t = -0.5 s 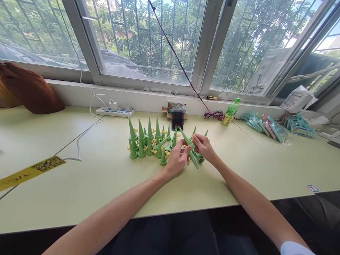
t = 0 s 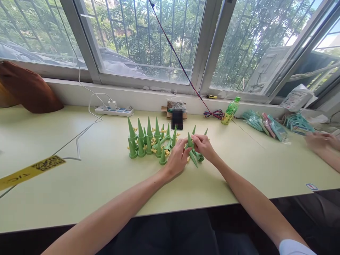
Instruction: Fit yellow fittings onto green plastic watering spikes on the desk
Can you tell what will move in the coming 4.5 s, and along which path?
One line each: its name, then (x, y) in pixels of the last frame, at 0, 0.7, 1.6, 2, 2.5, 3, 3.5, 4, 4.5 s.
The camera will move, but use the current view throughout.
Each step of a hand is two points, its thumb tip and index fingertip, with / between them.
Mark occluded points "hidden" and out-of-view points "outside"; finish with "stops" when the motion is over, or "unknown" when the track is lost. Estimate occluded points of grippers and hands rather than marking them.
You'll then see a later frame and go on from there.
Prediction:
left hand: (190, 148)/(193, 143) (192, 143)/(190, 145) (189, 140)/(185, 145) (189, 139)/(186, 143) (193, 144)/(191, 139) (191, 144)/(190, 137) (186, 136)/(188, 149) (189, 139)/(189, 146) (192, 143)/(188, 145)

